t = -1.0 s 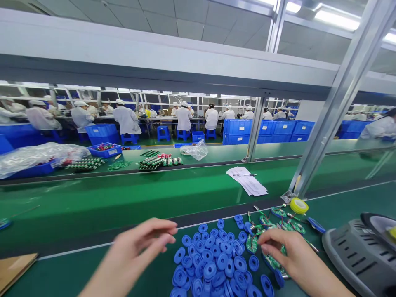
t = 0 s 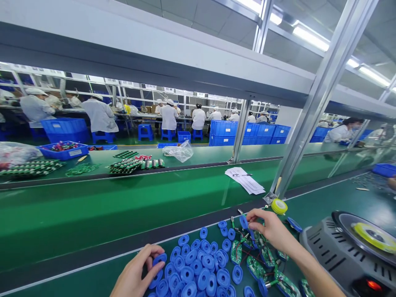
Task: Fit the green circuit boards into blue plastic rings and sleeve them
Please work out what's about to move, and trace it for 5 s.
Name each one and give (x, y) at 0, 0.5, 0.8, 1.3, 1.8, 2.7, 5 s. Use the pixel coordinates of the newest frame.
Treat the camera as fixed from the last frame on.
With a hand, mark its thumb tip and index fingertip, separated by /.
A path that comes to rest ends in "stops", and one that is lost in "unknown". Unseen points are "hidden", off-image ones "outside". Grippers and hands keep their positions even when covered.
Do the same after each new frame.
green circuit board with blue ring attached: (249, 231) (249, 223) (219, 235) (186, 260) (194, 271) (245, 219) hidden
green circuit board with wires on blue base: outside outside outside outside outside outside (144, 239)
left hand: (164, 258)/(165, 252) (163, 256)/(164, 253) (166, 263)/(168, 260) (163, 282)/(177, 264) (182, 281)/(189, 289) (174, 266)/(181, 261) (152, 221)/(157, 220)
right hand: (250, 223)/(246, 224) (253, 208)/(251, 207) (220, 216)/(220, 214) (187, 235)/(188, 235) (197, 230)/(196, 229) (236, 196)/(238, 197) (171, 271)/(163, 246)

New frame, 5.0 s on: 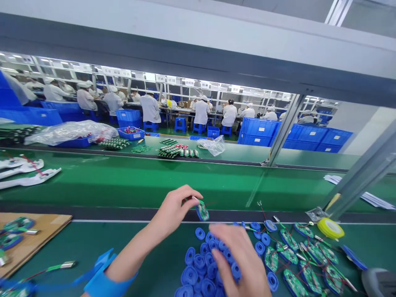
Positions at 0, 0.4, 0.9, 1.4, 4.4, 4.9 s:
green circuit board with wires on blue base: (202, 211) (223, 249) (227, 267) (222, 276) hidden hidden
left hand: (197, 199)/(201, 200) (219, 222)/(220, 217) (236, 261)/(244, 250) (237, 256)/(240, 256) unknown
right hand: (218, 246)/(213, 223) (222, 227)/(219, 236) (237, 233)/(236, 230) (243, 224)/(242, 214) unknown

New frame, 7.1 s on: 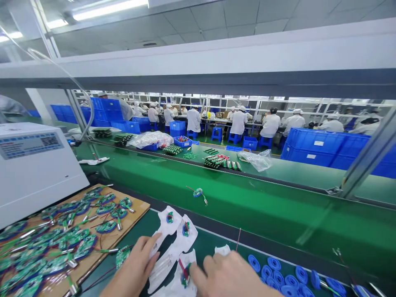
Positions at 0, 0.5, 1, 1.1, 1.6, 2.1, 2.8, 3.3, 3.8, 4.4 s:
white plastic housing shell: (166, 225) (170, 226) (176, 227) stops
white plastic housing shell: (178, 246) (191, 234) stops
white plastic housing shell: (181, 278) (196, 267) stops
white plastic housing shell: (223, 252) (224, 271) (231, 260) (229, 253) (247, 254) (247, 254) (247, 254) (247, 254) (247, 254) (232, 255)
green circuit board with wires on blue base: (198, 193) (208, 195) (320, 275) outside outside outside outside outside outside outside
blue oval plastic ring: hidden hidden hidden hidden hidden hidden (287, 278) (297, 289) outside (317, 286)
right hand: (203, 275)/(199, 268) (214, 206)/(214, 201) (331, 272)/(319, 275) outside outside (338, 292)/(324, 283) outside outside outside (323, 293)/outside

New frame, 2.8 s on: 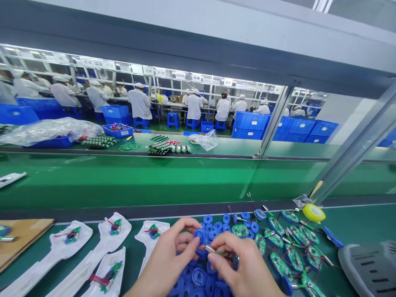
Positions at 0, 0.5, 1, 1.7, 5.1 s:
white plastic housing shell: (152, 238) (152, 238) (152, 238) (152, 241) (228, 247)
green circuit board with wires on blue base: (230, 257) (223, 260) (220, 262) (226, 258) (232, 248)
blue oval plastic ring: (199, 237) (201, 242) (208, 247) (215, 232) (210, 251)
left hand: (201, 237)/(203, 232) (199, 252)/(205, 242) unknown
right hand: (210, 254)/(210, 257) (202, 253)/(208, 261) (207, 247)/(209, 260) (215, 237)/(222, 239) (216, 259)/(219, 262)

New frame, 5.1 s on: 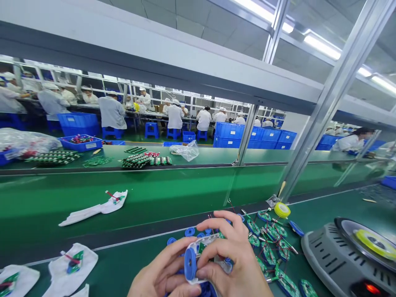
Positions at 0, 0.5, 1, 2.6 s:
white plastic housing shell: (207, 254) (204, 256) (197, 237) (218, 188)
green circuit board with wires on blue base: (209, 252) (206, 253) (198, 239) hidden
blue oval plastic ring: (190, 263) (186, 267) (185, 248) hidden
white plastic housing shell: (99, 209) (99, 209) (99, 209) (141, 258)
right hand: (196, 270)/(199, 271) (205, 249)/(204, 258) (195, 235)/(190, 236) (232, 202)/(231, 202)

